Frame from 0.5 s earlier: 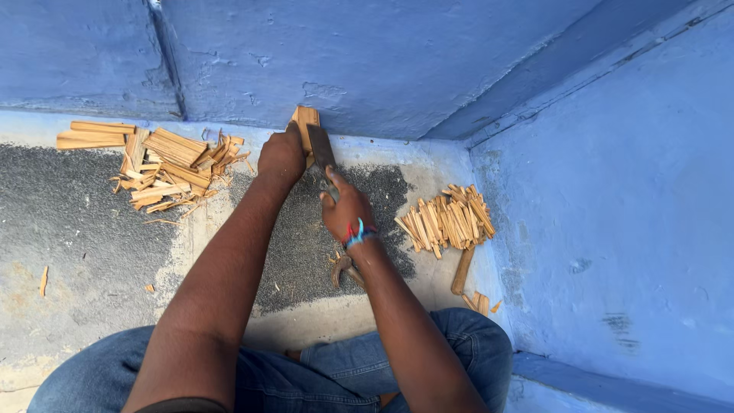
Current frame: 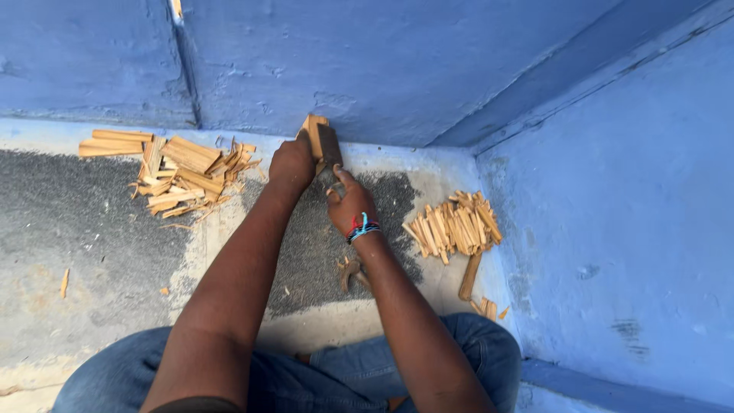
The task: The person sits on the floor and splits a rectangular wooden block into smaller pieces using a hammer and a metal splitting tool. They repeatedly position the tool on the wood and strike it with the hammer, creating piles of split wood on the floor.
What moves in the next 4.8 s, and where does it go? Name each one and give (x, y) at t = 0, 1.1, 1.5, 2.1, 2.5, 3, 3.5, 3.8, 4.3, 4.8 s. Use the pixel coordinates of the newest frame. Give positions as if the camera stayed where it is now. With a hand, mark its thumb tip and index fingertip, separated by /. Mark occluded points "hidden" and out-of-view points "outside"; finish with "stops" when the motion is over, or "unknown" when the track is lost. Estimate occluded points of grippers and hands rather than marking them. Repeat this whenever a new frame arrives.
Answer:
rectangular wooden block: (314, 134) (320, 137) (317, 130) (312, 158) (390, 259) (366, 271) (359, 289) (364, 289) (357, 247) (327, 224)
flat metal splitting blade with handle: (331, 157) (338, 149) (387, 210) (398, 212) (421, 218) (393, 228) (393, 235) (395, 237) (387, 234) (370, 246)
left hand: (313, 158)/(302, 140) (323, 159)/(306, 138) (341, 154)/(298, 109) (317, 165)/(283, 126) (385, 251)/(372, 214) (367, 246)/(369, 222) (367, 246)/(362, 249) (380, 279)/(360, 247) (354, 286)/(356, 217) (327, 260)/(315, 196)
right hand: (332, 195)/(337, 167) (337, 179)/(342, 155) (392, 252)/(394, 223) (398, 248)/(401, 221) (418, 252)/(411, 233) (391, 287)/(383, 274) (384, 279)/(378, 278) (385, 283)/(380, 280) (374, 278)/(373, 272) (378, 289)/(373, 258)

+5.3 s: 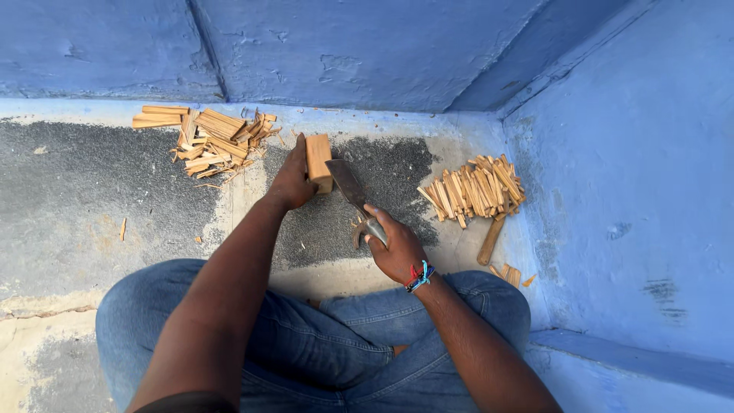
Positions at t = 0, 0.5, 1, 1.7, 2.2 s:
rectangular wooden block: (319, 161) (335, 115) (336, 114) (340, 107) (342, 113)
flat metal splitting blade with handle: (354, 197) (357, 158) (350, 155) (340, 135) (343, 114)
left hand: (321, 188)/(298, 131) (334, 141)/(318, 115) (332, 140)/(321, 106) (335, 136)/(325, 103) (336, 137)/(327, 105)
right hand: (368, 238)/(367, 204) (365, 203)/(364, 172) (358, 199)/(358, 167) (343, 178)/(344, 147) (342, 153)/(346, 124)

